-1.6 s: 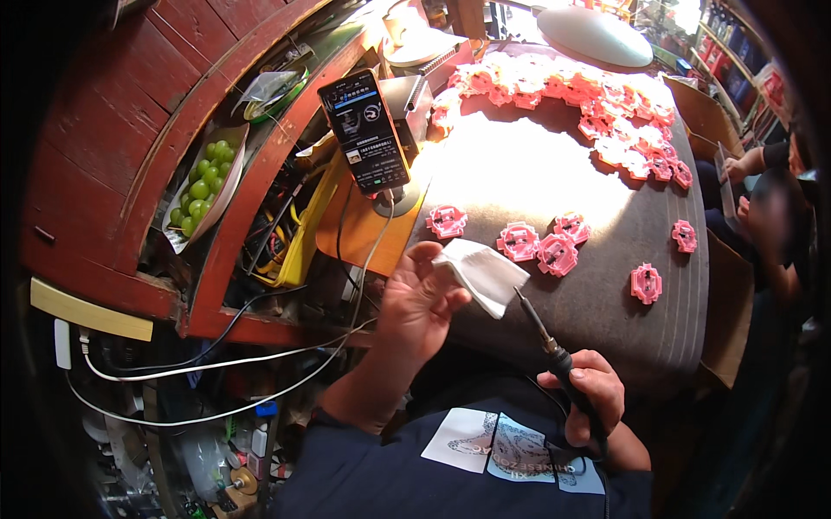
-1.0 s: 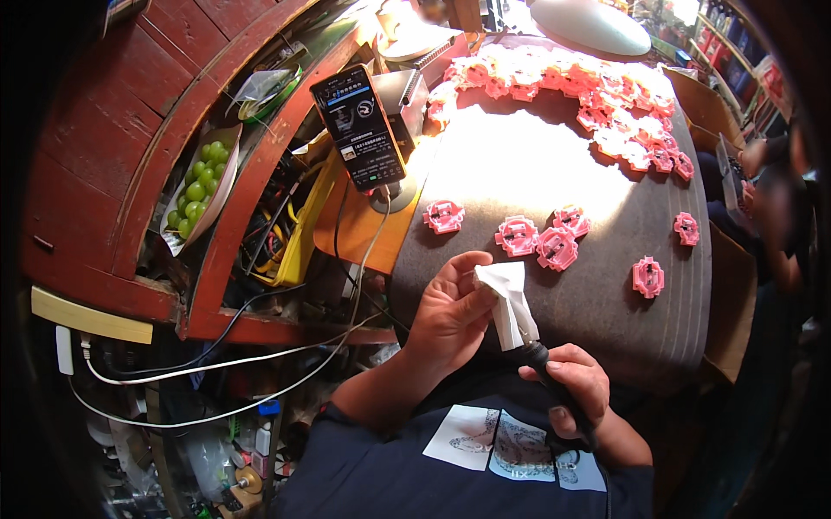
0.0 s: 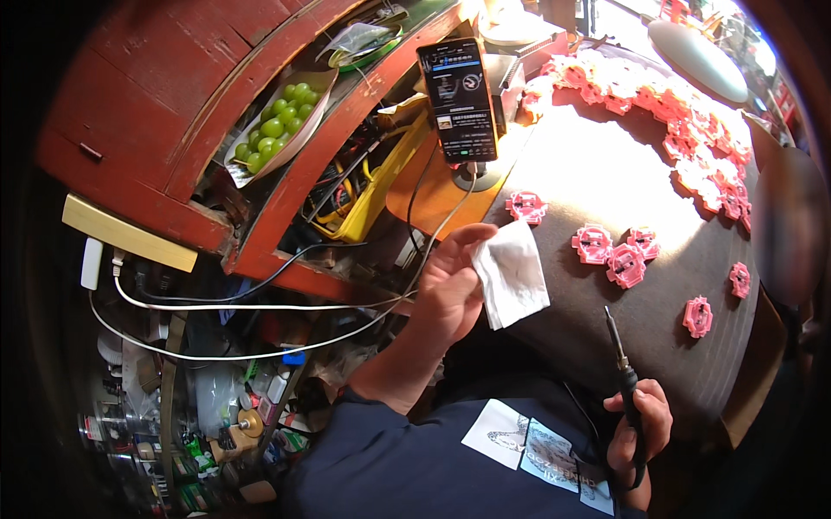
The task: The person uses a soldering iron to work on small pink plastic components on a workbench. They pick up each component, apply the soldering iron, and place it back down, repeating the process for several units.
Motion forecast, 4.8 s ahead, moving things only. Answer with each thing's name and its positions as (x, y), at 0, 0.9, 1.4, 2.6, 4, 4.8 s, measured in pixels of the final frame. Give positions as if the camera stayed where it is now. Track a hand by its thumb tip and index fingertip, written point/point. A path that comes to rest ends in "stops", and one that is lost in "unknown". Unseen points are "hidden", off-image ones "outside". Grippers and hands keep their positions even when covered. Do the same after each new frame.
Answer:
black-handled soldering iron: (627, 379) (628, 375) (668, 369) (676, 319) (678, 312) (663, 319)
white tissue: (510, 274) (333, 176) (328, 188) stops
pink plastic component: (626, 265) (626, 265) (626, 265) (632, 336) (635, 322) (634, 320)
left hand: (482, 274)/(491, 226) (327, 182)/(316, 167) (532, 270)/(537, 251) (616, 358)/(629, 341) (625, 341)/(637, 331) (619, 343)/(634, 330)
right hand: (621, 430)/(639, 392) (624, 427)/(641, 388) (645, 425)/(673, 388) (643, 354)/(662, 328) (637, 349)/(661, 325) (626, 357)/(647, 337)

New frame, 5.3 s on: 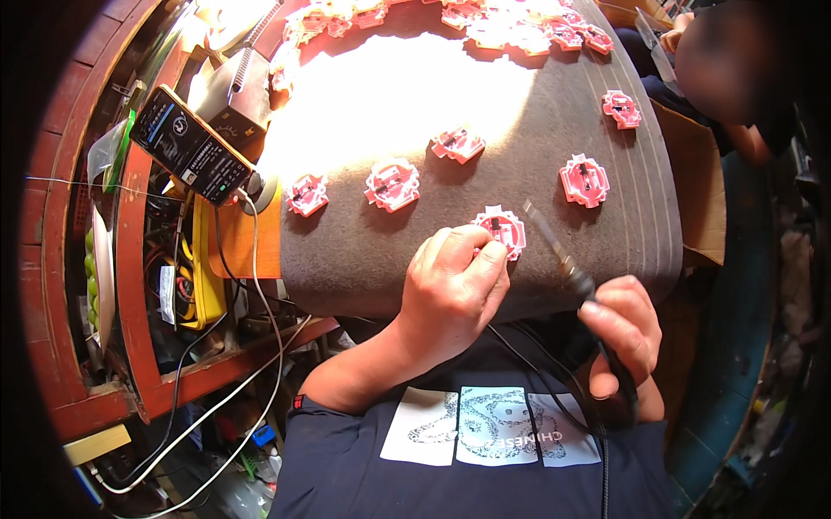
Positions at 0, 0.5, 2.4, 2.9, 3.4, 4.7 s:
black-handled soldering iron: (582, 285) (563, 309) (578, 301) (576, 409) (619, 240) (590, 353)
pink plastic component: (500, 234) (497, 232) (496, 234) (496, 233) (496, 233) (552, 179)
pink plastic component: (457, 144) (457, 144) (457, 144) (457, 144) (457, 144) (463, 214)
left hand: (497, 263)/(502, 249) (495, 264)/(500, 245) (494, 261)/(500, 246) (485, 261)/(493, 246) (491, 265)/(495, 245) (467, 242)/(452, 231)
right hand: (578, 399)/(585, 306) (562, 360)/(566, 328) (576, 358)/(587, 315) (575, 459)/(593, 478) (576, 320)/(603, 290) (562, 416)/(577, 418)

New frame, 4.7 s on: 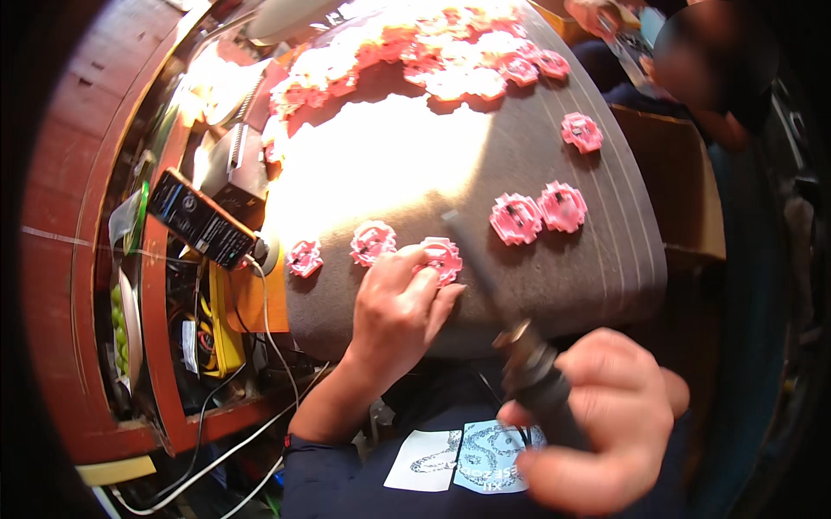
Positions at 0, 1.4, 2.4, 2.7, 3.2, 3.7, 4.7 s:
black-handled soldering iron: (535, 379) (489, 240) (514, 264) (544, 311) (528, 329) (527, 329) (536, 282)
pink plastic component: (440, 261) (458, 274) stops
left hand: (449, 285)/(433, 278) (469, 311)/(473, 289) (466, 298)/(464, 289) stops
right hand: (515, 436)/(519, 437) (488, 299)/(470, 285) (498, 344)/(498, 298) (551, 381)/(553, 322) (531, 367)/(540, 337) (530, 364)/(536, 338) (528, 336)/(530, 306)

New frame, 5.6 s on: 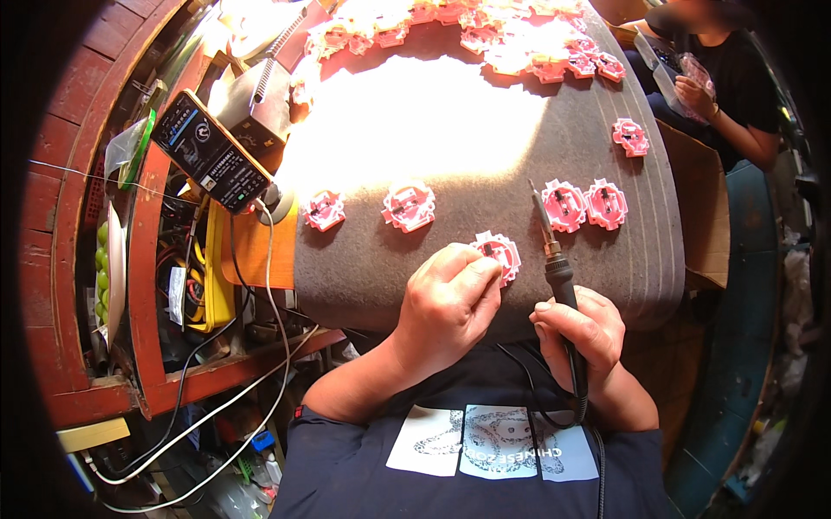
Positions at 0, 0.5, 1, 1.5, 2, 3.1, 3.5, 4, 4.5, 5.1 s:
black-handled soldering iron: (558, 271) (546, 237) (533, 211) (515, 226) (514, 216) (511, 234) (516, 227) (516, 222) (540, 288) (535, 336)
pink plastic component: (495, 258) (495, 260) (514, 220) (520, 225) stops
pink plastic component: (409, 206) (409, 206) (457, 244) (473, 261) (469, 253) (473, 264) stops
left hand: (493, 279)/(498, 268) (478, 276)/(481, 257) (463, 274)/(455, 257) (461, 290)/(467, 268) (473, 286)/(482, 266) (471, 285)/(475, 271) (466, 291)/(476, 274) stops
right hand: (534, 320)/(538, 308) (507, 302)/(510, 273) (510, 279)/(499, 242) (503, 288)/(487, 260) (496, 284)/(486, 249) (486, 292)/(479, 272) (488, 287)/(480, 260) (487, 287)/(485, 260) (552, 385)/(559, 293) (540, 382)/(548, 348)

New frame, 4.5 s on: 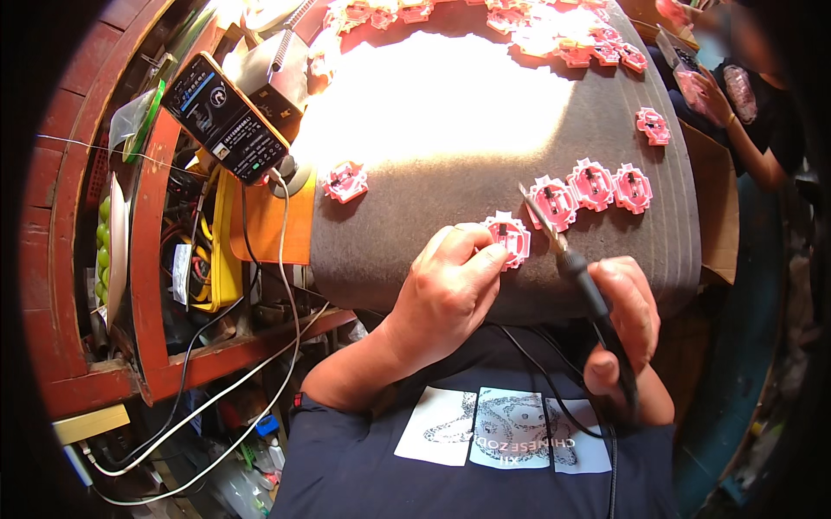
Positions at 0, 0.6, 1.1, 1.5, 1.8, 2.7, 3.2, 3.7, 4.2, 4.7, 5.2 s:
black-handled soldering iron: (573, 265) (565, 314) (563, 310) (563, 312) (563, 313) (560, 315) (564, 317) (574, 309) (581, 224) (568, 202) (577, 202)
right hand: (584, 365)/(590, 271) (569, 362)/(578, 327) (569, 356)/(578, 324) (570, 356)/(577, 326) (571, 355)/(575, 327) (568, 353)/(570, 328) (573, 357)/(576, 331) (574, 355)/(586, 324) (552, 285)/(556, 263) (516, 271)/(533, 241) (523, 270)/(536, 239)

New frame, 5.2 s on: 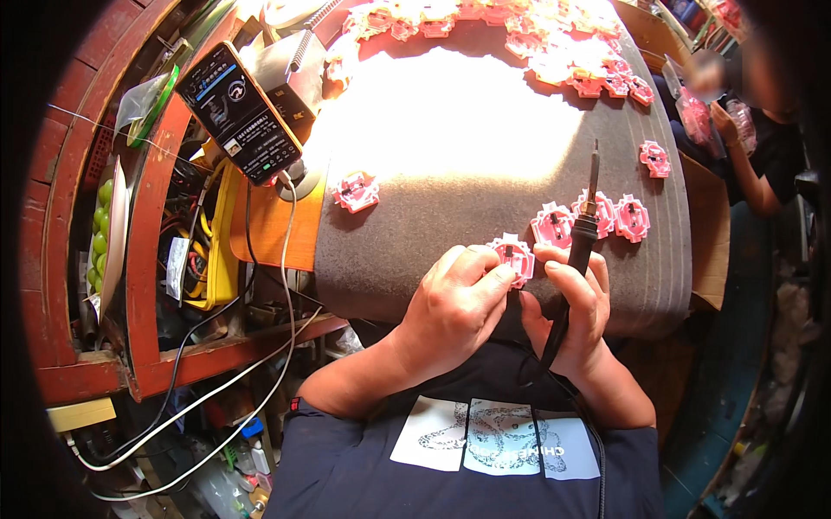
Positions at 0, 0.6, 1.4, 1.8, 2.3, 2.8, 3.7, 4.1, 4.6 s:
black-handled soldering iron: (584, 230) (542, 217) (570, 220) (576, 208) (593, 219) (566, 234) (577, 321) (567, 336) (564, 335)
pink plastic component: (510, 261) (507, 261) (575, 213) stops
pink plastic component: (356, 192) (356, 192) (512, 253) (516, 248) (517, 251) (518, 251) (517, 256) (518, 255) hidden
left hand: (499, 293)/(516, 268) (471, 269)/(470, 241) (505, 282)/(507, 265) (504, 283)/(522, 256) (518, 273)/(524, 259) (513, 276)/(519, 262) (509, 279)/(515, 269) (509, 278)/(517, 269) unknown
right hand: (527, 290)/(544, 262) (508, 281)/(507, 257) (534, 280)/(537, 260) (537, 273)/(543, 241) (542, 272)/(554, 257) (527, 289)/(531, 269) (565, 363)/(579, 338) (563, 371)/(568, 352) (561, 368)/(565, 351)

